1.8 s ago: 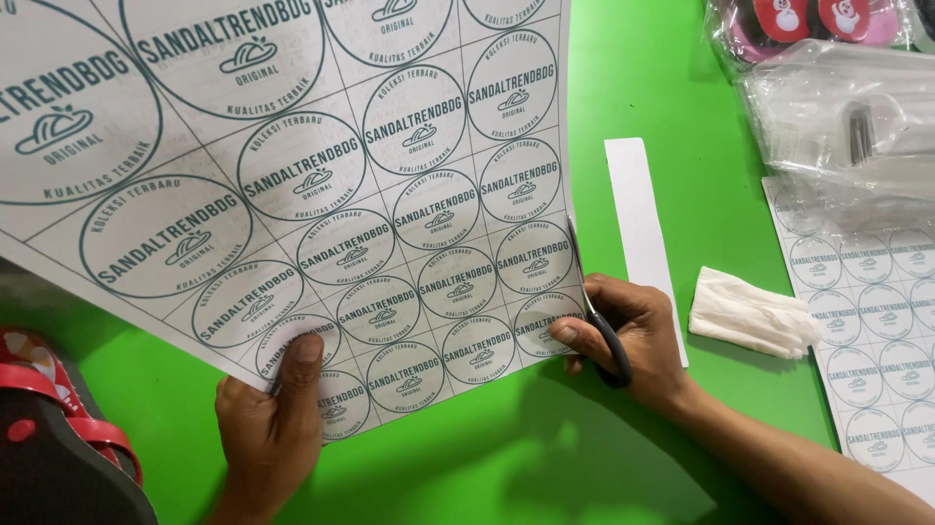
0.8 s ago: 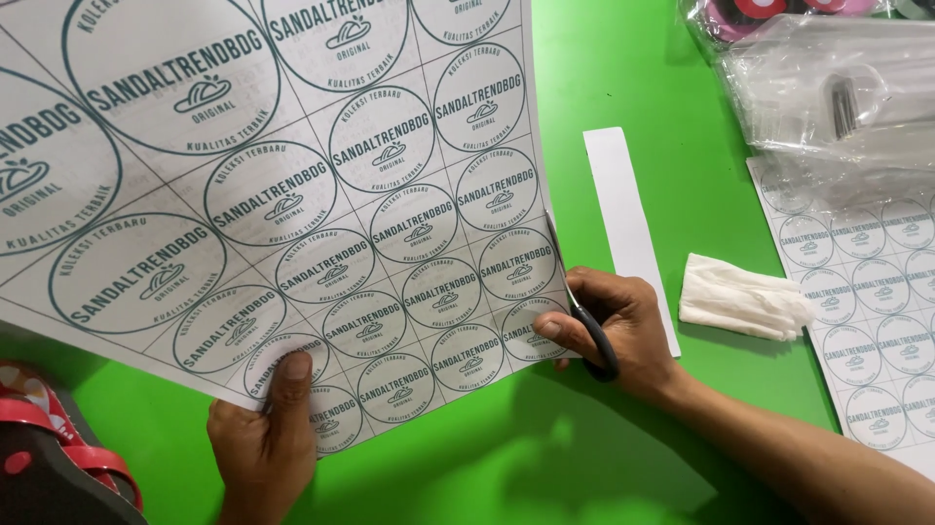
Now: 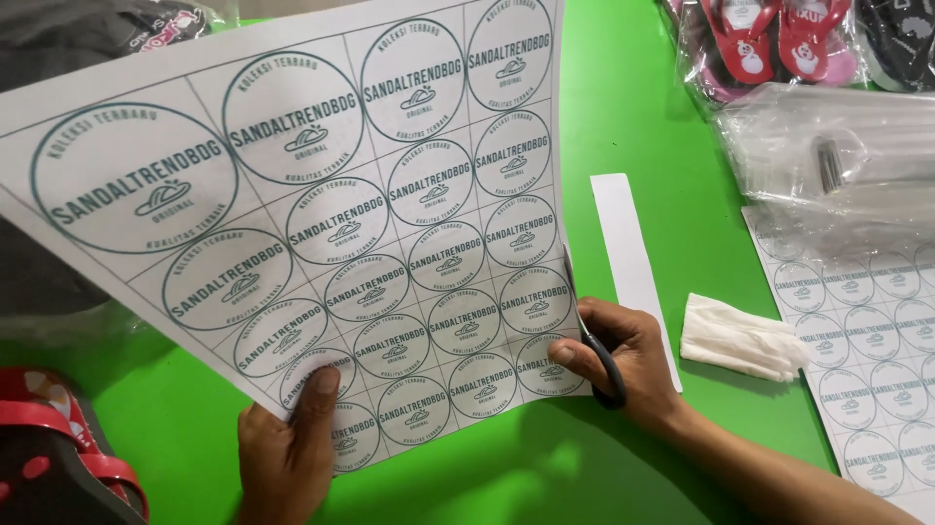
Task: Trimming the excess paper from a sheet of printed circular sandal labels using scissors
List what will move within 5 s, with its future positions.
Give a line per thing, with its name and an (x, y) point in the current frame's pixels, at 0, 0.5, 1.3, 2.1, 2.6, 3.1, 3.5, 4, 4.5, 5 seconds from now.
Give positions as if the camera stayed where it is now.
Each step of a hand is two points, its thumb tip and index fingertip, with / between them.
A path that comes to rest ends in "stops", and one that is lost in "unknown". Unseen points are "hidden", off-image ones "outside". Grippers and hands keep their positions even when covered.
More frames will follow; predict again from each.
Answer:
sheet of printed circular labels: (373, 241) (380, 260) (361, 242) (372, 267) (418, 303) (422, 304) (428, 308) (426, 308) (429, 309) (435, 312)
black-handled scissors: (587, 332) (586, 330) (575, 326) (579, 338) (608, 387) (610, 382) (611, 377) stops
left hand: (328, 380)/(341, 369) (327, 383)/(344, 403) (310, 384)/(315, 453) (316, 406)/(336, 361) (357, 426)/(375, 387) (359, 422)/(377, 386) (360, 427)/(379, 460) (359, 426)/(385, 422) (360, 424)/(382, 403) (368, 424)/(373, 463)
right hand: (553, 347)/(548, 337) (552, 343)/(548, 335) (537, 337)/(568, 353) (545, 349)/(567, 361) (572, 395)/(601, 413) (574, 389)/(606, 409) (576, 385)/(582, 391) (574, 385)/(603, 404) (573, 382)/(592, 396) (574, 378)/(600, 395)

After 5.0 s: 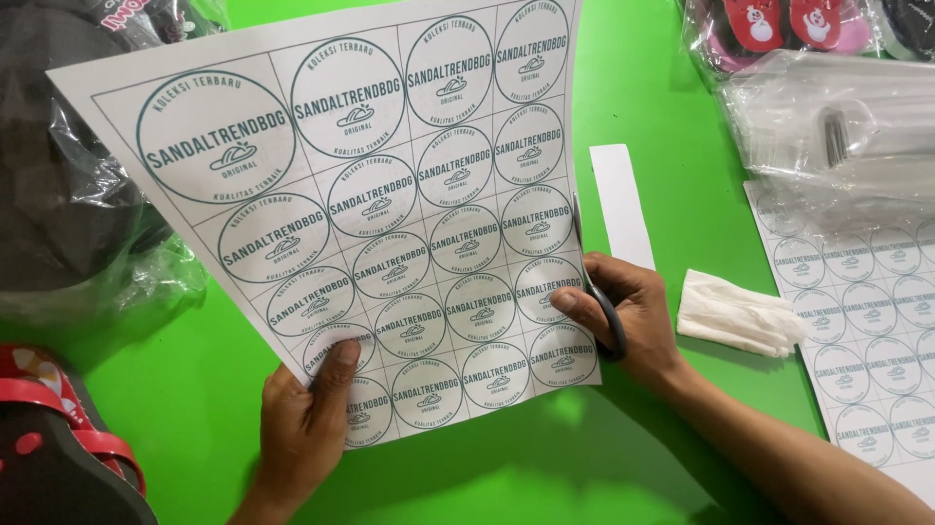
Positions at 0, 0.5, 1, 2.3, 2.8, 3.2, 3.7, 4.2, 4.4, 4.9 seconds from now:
sheet of printed circular labels: (409, 238) (406, 234) (409, 234) (413, 243) (408, 253) (392, 274) (399, 280) stops
left hand: (350, 353)/(360, 389) (346, 352)/(363, 379) (347, 354)/(350, 402) (352, 361)/(351, 410) (332, 363)/(341, 329) (303, 352)/(312, 321) stops
right hand: (554, 294)/(580, 309) (553, 291)/(591, 311) (552, 293)/(588, 311) (558, 289)/(565, 292) (550, 319)/(557, 301) (547, 317)/(551, 303) (551, 310)/(560, 308) (552, 310)/(566, 311) (551, 310)/(565, 311) (549, 309)/(586, 321)

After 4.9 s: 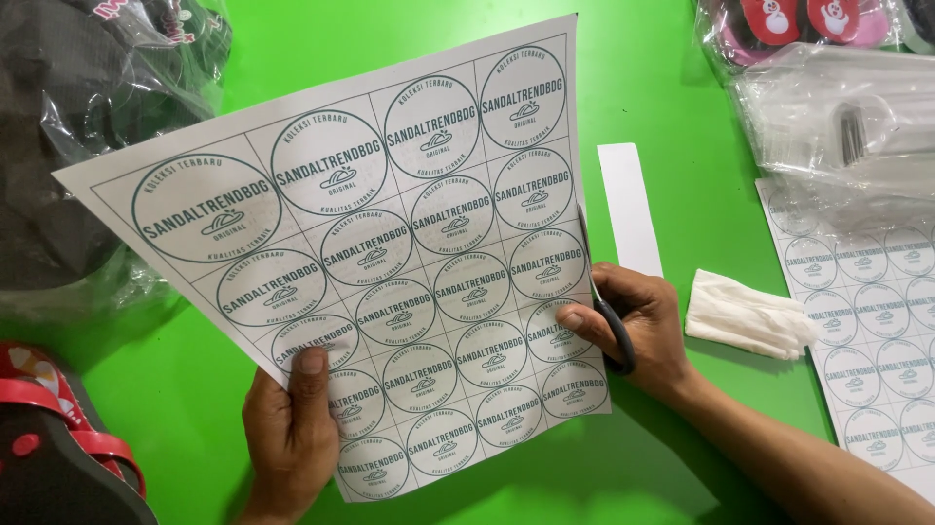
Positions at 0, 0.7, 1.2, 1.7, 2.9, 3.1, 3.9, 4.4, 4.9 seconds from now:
sheet of printed circular labels: (409, 280) (424, 291) (423, 291) (422, 290) (437, 296) (437, 296) (435, 290) (434, 312) (446, 323)
left hand: (312, 357)/(321, 322) (322, 361)/(343, 350) (322, 357)/(334, 323) (323, 357)/(337, 327) (333, 360)/(349, 377) (333, 359)/(351, 342) (354, 357)/(354, 327) (334, 351)/(336, 312) (340, 363)/(341, 327)
right hand: (560, 311)/(597, 323) (570, 304)/(582, 310) (569, 302)/(601, 318) (566, 303)/(597, 318) (575, 293)/(613, 314) (574, 293)/(610, 314) (561, 312)/(590, 319) (567, 312)/(577, 307) (578, 299)/(594, 310)

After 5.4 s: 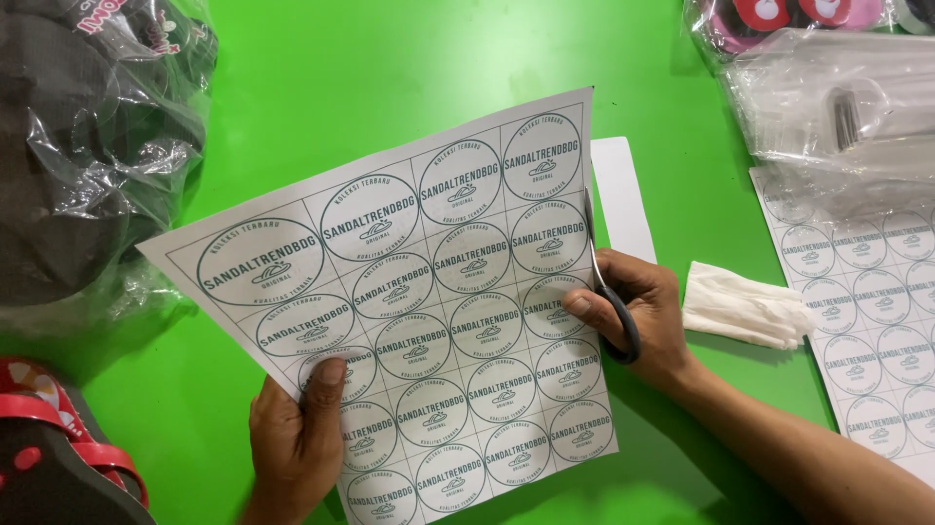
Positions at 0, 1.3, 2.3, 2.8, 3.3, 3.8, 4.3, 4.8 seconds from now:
sheet of printed circular labels: (438, 324) (446, 328) (456, 335) (457, 334) (458, 334) (463, 342) stops
black-handled scissors: (600, 284) (605, 276) (609, 271) (611, 270) stops
left hand: (331, 368)/(326, 324) (343, 373)/(336, 332) (353, 375)/(353, 348) (355, 377)/(356, 347) (355, 376)/(354, 340) (363, 381)/(362, 342) stops
right hand: (568, 295)/(603, 311) (574, 285)/(588, 298) (581, 282)/(588, 292) (581, 278)/(600, 296) (579, 279)/(604, 299) (586, 273)/(588, 284) (586, 272)/(609, 295) (582, 273)/(598, 292)

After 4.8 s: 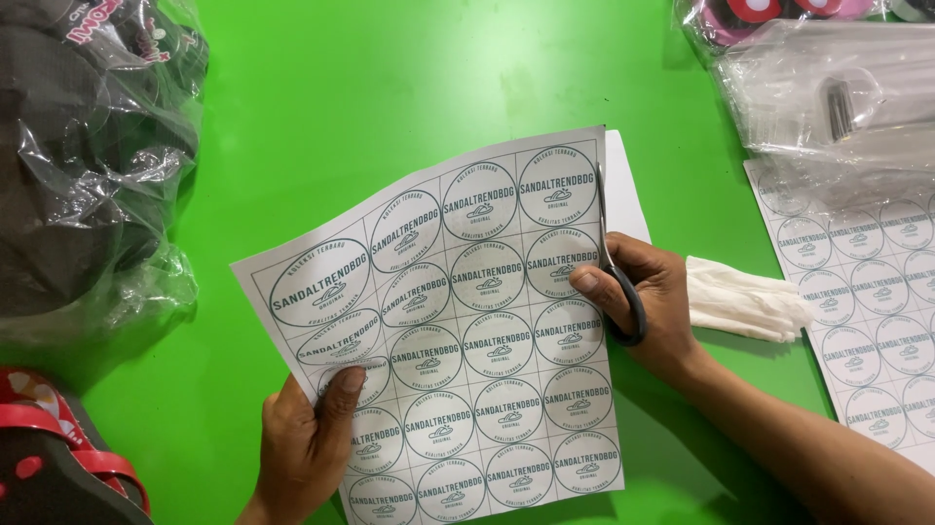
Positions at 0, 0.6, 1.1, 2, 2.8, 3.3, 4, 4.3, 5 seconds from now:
sheet of printed circular labels: (457, 343) (464, 348) (463, 347) (467, 351) (465, 348) (470, 355) (445, 344) (439, 341) (444, 396)
black-handled scissors: (608, 262) (614, 256) (612, 256) (617, 251) (616, 251) (621, 249) (613, 247) (613, 244) (592, 274)
left hand: (356, 382)/(356, 340) (359, 387)/(363, 352) (357, 387)/(363, 348) (362, 389)/(365, 344) (364, 387)/(364, 340) (366, 388)/(365, 338) (349, 370)/(343, 325) (341, 365)/(336, 320) (368, 382)/(377, 360)
right hand: (574, 272)/(592, 291) (584, 264)/(597, 285) (581, 264)/(588, 279) (587, 258)/(589, 274) (584, 260)/(579, 266) (592, 255)/(587, 266) (579, 257)/(588, 273) (576, 257)/(590, 269) (562, 297)/(561, 272)

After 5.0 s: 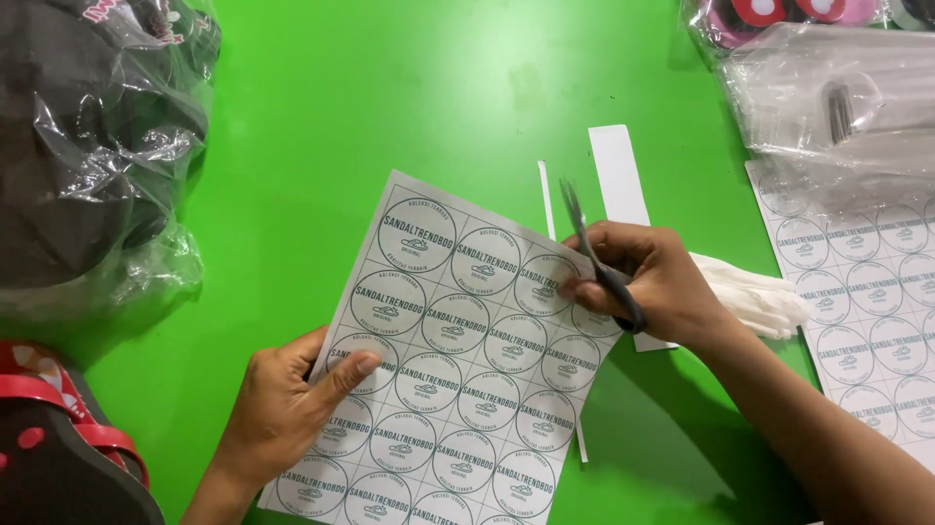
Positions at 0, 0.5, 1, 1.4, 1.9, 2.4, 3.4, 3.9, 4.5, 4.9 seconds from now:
sheet of printed circular labels: (446, 382) (424, 261) (372, 268) (355, 260) (260, 166) (303, 145) (298, 157) stops
black-handled scissors: (596, 265) (665, 214) (612, 295) (593, 290) (535, 260) (528, 263) stops
left hand: (371, 366)/(380, 346) (363, 423)/(386, 413) (418, 385)/(463, 414) (390, 360)/(453, 411) (338, 242)/(383, 295) (370, 220)/(398, 253) (370, 230)/(398, 263) (367, 229)/(396, 260) (369, 233)/(396, 254) (367, 233)/(395, 251)
right hand: (565, 287)/(565, 263) (610, 229)/(612, 208) (564, 305)/(566, 279) (547, 309)/(550, 281) (504, 279)/(508, 254) (502, 280)/(502, 258) (499, 278)/(500, 265) stops

